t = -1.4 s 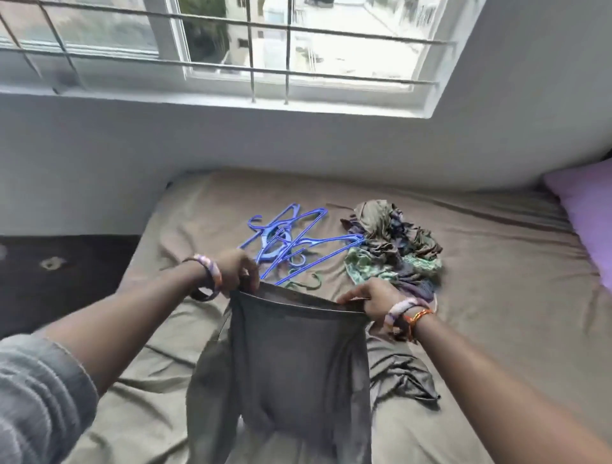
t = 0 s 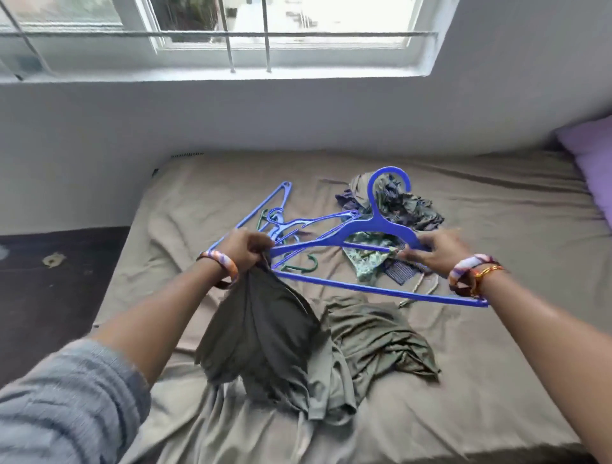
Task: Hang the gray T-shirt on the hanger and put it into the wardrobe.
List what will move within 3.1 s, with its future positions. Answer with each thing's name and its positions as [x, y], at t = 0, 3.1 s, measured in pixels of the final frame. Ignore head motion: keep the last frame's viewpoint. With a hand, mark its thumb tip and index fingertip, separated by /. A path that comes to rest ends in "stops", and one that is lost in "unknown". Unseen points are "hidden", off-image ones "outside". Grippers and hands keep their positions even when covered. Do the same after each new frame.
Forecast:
gray T-shirt: [296, 349] [538, 395]
blue plastic hanger: [377, 230] outside
left hand: [249, 254]/[268, 245] [522, 193]/[470, 209]
right hand: [391, 254]/[405, 256] outside

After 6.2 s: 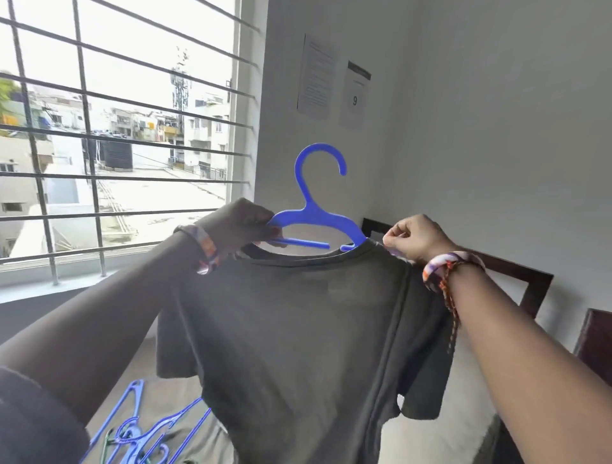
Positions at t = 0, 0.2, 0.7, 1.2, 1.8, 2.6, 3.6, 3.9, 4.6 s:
gray T-shirt: [301, 359] [306, 359] [341, 349] [365, 351] [392, 330] hidden hidden hidden hidden
blue plastic hanger: [314, 216] [310, 206] [373, 221] [410, 217] [449, 196] hidden hidden hidden hidden
left hand: [279, 230]/[279, 241] [277, 219]/[273, 232] [268, 244]/[267, 247] [309, 228]/[300, 234] [389, 224]/[386, 240] unknown
right hand: [382, 234]/[384, 241] [362, 250]/[362, 256] [429, 276]/[440, 265] [489, 312]/[500, 295] [546, 260]/[582, 256] unknown

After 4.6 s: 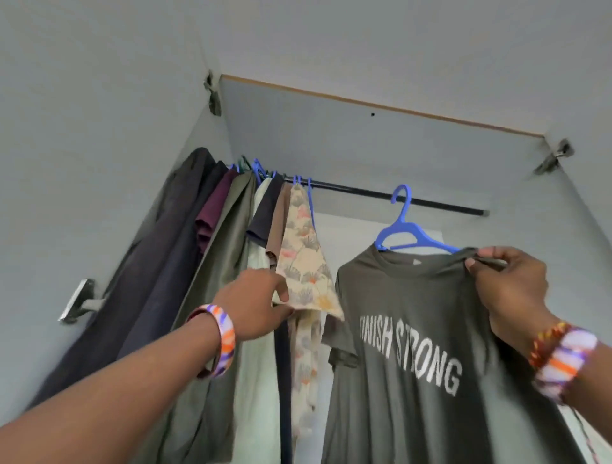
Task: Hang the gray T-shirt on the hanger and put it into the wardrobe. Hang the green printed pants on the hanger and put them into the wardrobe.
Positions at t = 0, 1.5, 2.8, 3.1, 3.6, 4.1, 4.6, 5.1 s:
gray T-shirt: [426, 368] [323, 250] [295, 244] hidden hidden hidden hidden hidden
blue plastic hanger: [402, 228] [310, 189] [298, 201] hidden hidden hidden hidden hidden
left hand: [294, 306]/[289, 296] [311, 201]/[312, 201] [191, 292]/[190, 300] [21, 437]/outside unknown
right hand: [467, 255]/[472, 246] [310, 201]/[315, 205] [200, 286]/[190, 285] [49, 428]/[29, 448] unknown

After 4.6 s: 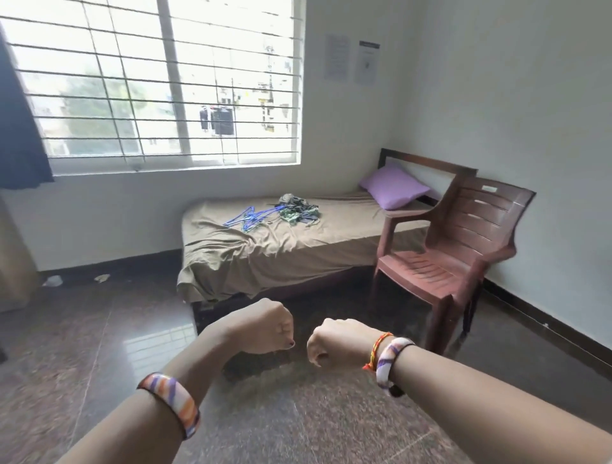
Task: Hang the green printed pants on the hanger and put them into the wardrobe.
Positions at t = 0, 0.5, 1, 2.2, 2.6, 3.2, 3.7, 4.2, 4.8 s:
green printed pants: [292, 216] [292, 216] [292, 216] [292, 216] [292, 216] [309, 207] [318, 212] [333, 212] [328, 216]
olive green garment: [295, 203] [295, 203] [295, 203] [295, 203] [295, 203] [307, 182] [322, 177] [333, 166] [333, 166]
left hand: [292, 340]/[285, 342] [255, 237]/[249, 237] [249, 214]/[246, 216] [292, 216]/[290, 219] [302, 218]/[296, 223] [316, 203]/[318, 201] [316, 190]/[319, 190] [338, 210]/[342, 209] [328, 196]/[329, 200]
right hand: [320, 350]/[311, 360] [284, 251]/[279, 258] [285, 212]/[282, 216] [308, 203]/[306, 207] [311, 210]/[308, 214] [309, 202]/[306, 202] [332, 205]/[325, 206] [329, 195]/[326, 198] [332, 196]/[330, 206]

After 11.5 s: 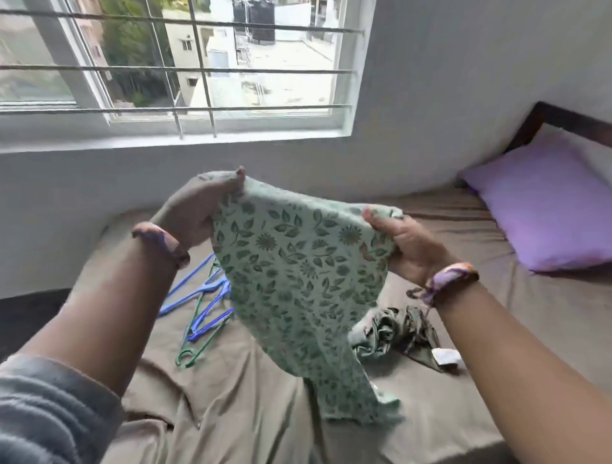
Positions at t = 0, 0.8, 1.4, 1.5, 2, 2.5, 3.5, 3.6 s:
green printed pants: [301, 282] [308, 278] [318, 242] [314, 220] [297, 243] [304, 251] [247, 398] [252, 387]
left hand: [256, 182]/[266, 193] [278, 154]/[300, 190] [257, 142]/[267, 152] [260, 139]/[279, 144] [250, 178]/[248, 144] [265, 159]/[261, 154] outside/[187, 429] outside/[185, 419]
right hand: [370, 217]/[336, 215] [356, 199]/[320, 207] [374, 157]/[367, 151] [385, 135]/[376, 133] [376, 196]/[367, 165] [369, 167]/[355, 168] outside/[214, 456] outside/[213, 447]

